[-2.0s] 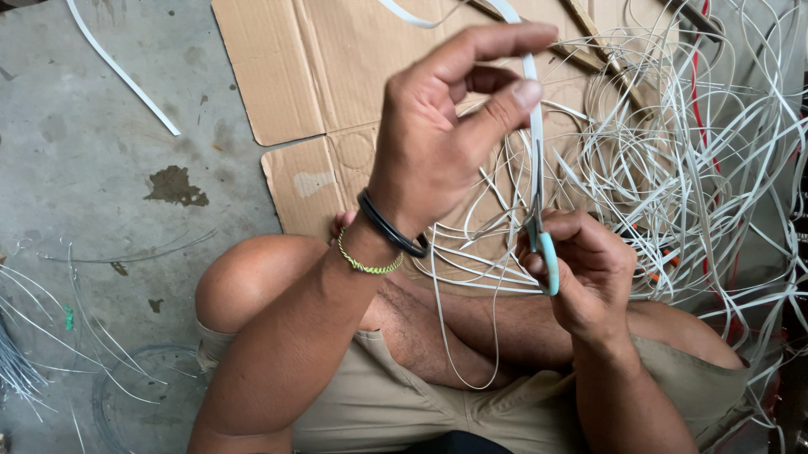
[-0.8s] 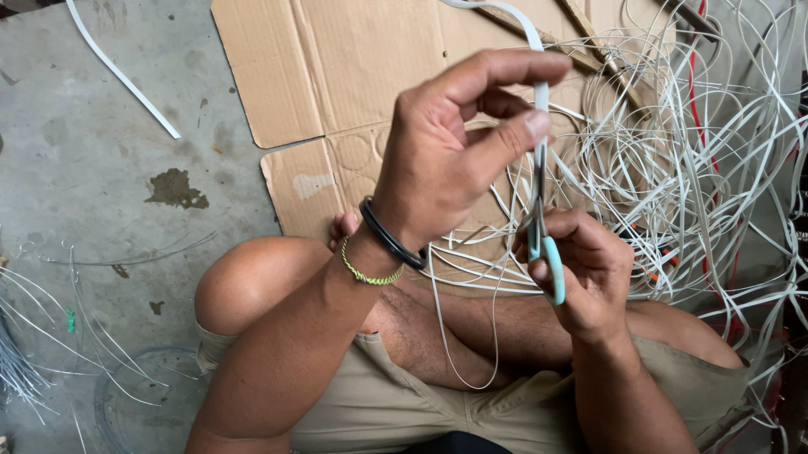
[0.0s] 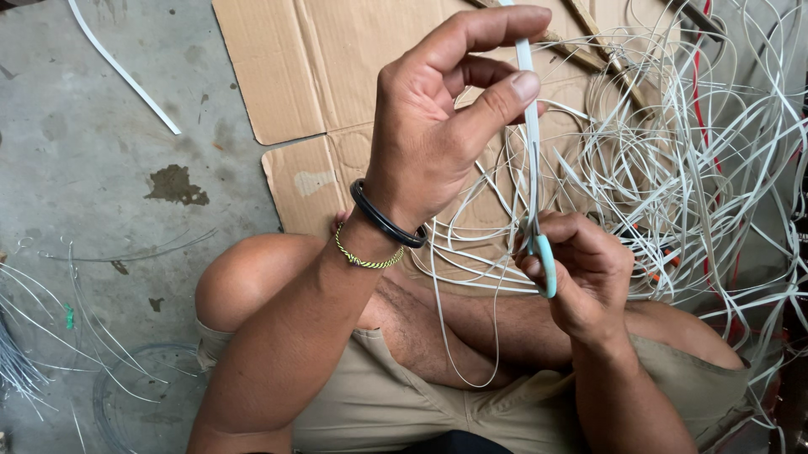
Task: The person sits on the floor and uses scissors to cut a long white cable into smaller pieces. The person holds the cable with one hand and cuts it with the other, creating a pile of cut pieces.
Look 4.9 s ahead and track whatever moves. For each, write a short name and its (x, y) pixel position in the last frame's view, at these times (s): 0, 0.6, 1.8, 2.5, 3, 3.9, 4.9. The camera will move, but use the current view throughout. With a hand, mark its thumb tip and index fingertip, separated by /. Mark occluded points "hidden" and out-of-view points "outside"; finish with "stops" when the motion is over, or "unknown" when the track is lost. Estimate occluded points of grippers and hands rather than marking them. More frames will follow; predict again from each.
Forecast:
long flat white cable strip: (532, 113) (545, 133) (543, 126) (524, 110) (551, 147) (528, 115) (532, 121)
left hand: (528, 90)/(532, 33) (547, 123)/(555, 75) (543, 104)/(547, 49) (517, 85)/(518, 42) (547, 124)/(561, 107) (526, 75)/(539, 48) (530, 90)/(542, 59)
right hand: (535, 259)/(535, 246) (537, 259)/(535, 238) (534, 254)/(538, 240) (533, 269)/(528, 245) (537, 266)/(527, 227) (535, 253)/(532, 243) (531, 257)/(531, 240)

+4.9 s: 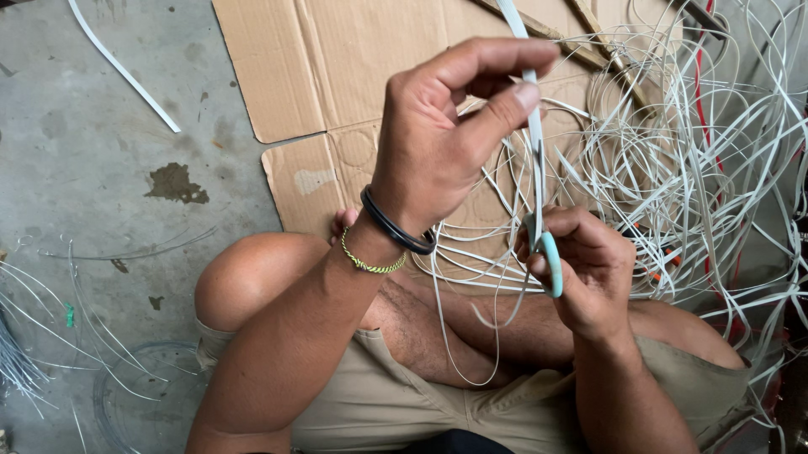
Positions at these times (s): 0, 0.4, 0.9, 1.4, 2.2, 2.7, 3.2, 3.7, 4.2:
long flat white cable strip: (535, 120) (551, 139) (536, 126) (546, 133) (545, 134) (553, 143) (532, 121) (550, 145) (537, 128)
left hand: (534, 88)/(546, 58) (552, 117)/(566, 90) (540, 99)/(550, 67) (550, 114)/(562, 85) (552, 111)/(560, 77) (552, 127)/(560, 89) (539, 90)/(542, 50) (555, 126)/(563, 92) (547, 103)/(551, 63)

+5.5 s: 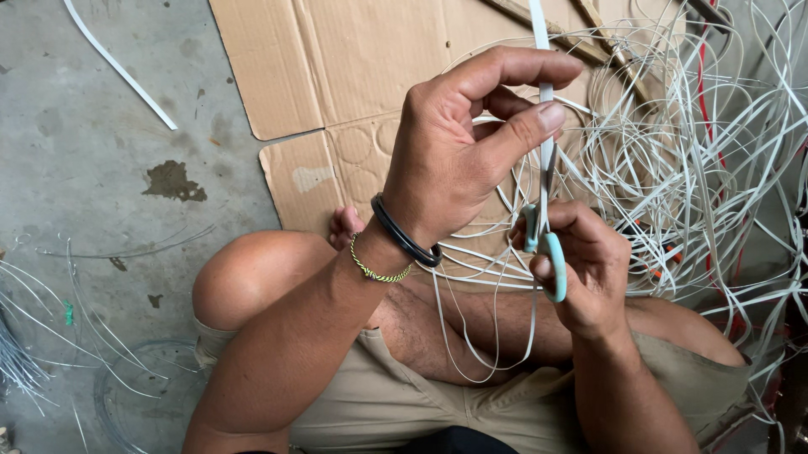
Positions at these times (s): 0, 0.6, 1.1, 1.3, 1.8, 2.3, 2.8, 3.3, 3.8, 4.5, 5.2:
long flat white cable strip: (547, 139) (526, 113) (547, 138) (544, 136) (535, 125) (544, 131) (549, 138) (537, 119) (549, 140) (541, 135) (532, 121)
left hand: (553, 115)/(560, 83) (532, 76)/(534, 41) (554, 112)/(562, 82) (553, 110)/(561, 81) (542, 99)/(547, 59) (552, 111)/(556, 72) (555, 115)/(558, 76) (547, 90)/(549, 46) (559, 117)/(562, 82) (553, 108)/(562, 78) (542, 88)/(548, 64)
right hand: (537, 260)/(534, 227) (527, 251)/(528, 242) (537, 254)/(535, 230) (539, 254)/(536, 233) (529, 253)/(529, 234) (538, 250)/(535, 235) (537, 258)/(532, 233) (533, 250)/(536, 237) (538, 253)/(538, 228) (535, 257)/(531, 234) (529, 249)/(533, 238)

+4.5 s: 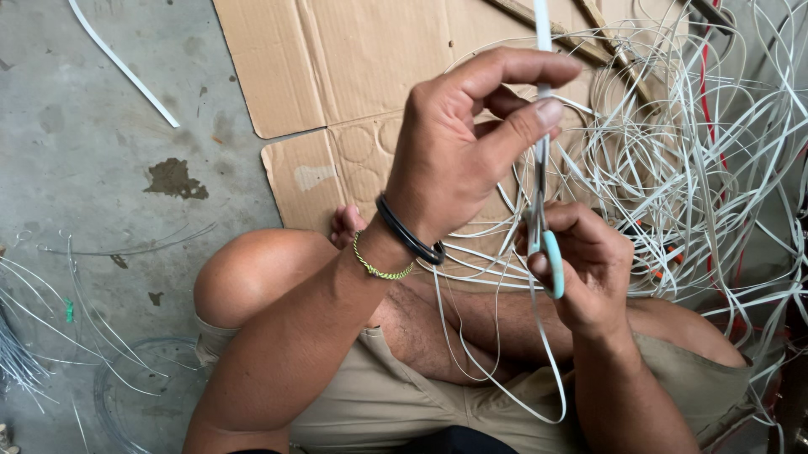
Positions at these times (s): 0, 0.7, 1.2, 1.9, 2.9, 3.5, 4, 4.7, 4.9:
long flat white cable strip: (543, 135) (534, 121) (552, 142) (547, 135) (550, 138) (529, 109) (554, 140) stops
left hand: (555, 108)/(564, 78) (544, 88)/(551, 63) (556, 116)/(568, 88) (552, 104)/(562, 76) (556, 109)/(564, 79) (534, 65)/(536, 33) (559, 111)/(568, 76) stops

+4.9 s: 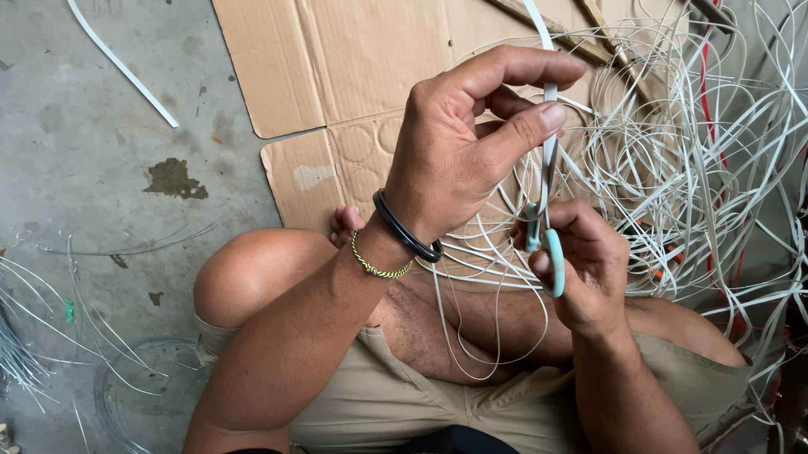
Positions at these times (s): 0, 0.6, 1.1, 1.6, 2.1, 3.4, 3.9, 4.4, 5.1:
long flat white cable strip: (549, 139) (542, 137) (546, 130) (556, 141) (545, 132) (534, 107) (556, 138) (545, 119) (557, 137)
left hand: (559, 113)/(566, 80) (550, 108)/(556, 76) (554, 106)/(561, 72) (559, 121)/(565, 85) (551, 101)/(560, 75) (537, 63)/(547, 33) (562, 112)/(571, 78) (553, 84)/(561, 53) (562, 111)/(573, 79)

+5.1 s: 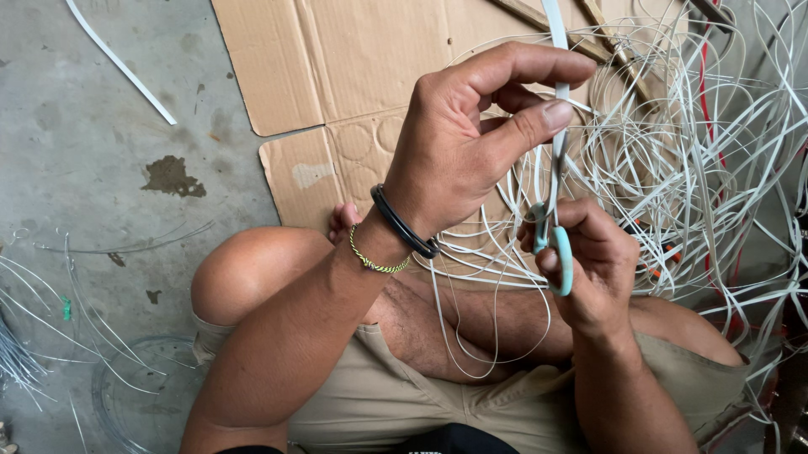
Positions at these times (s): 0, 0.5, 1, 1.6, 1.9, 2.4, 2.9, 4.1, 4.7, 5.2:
long flat white cable strip: (559, 137) (534, 108) (559, 139) (539, 109) (564, 140) (550, 122) (535, 110) (556, 128) (547, 120) (559, 142)
left hand: (564, 112)/(575, 79) (541, 65)/(545, 23) (566, 112)/(574, 77) (547, 74)/(554, 45) (571, 112)/(578, 83) (556, 88)/(560, 56) (534, 72)/(545, 38) (556, 107)/(574, 66) (542, 90)/(554, 46) (561, 118)/(578, 58)

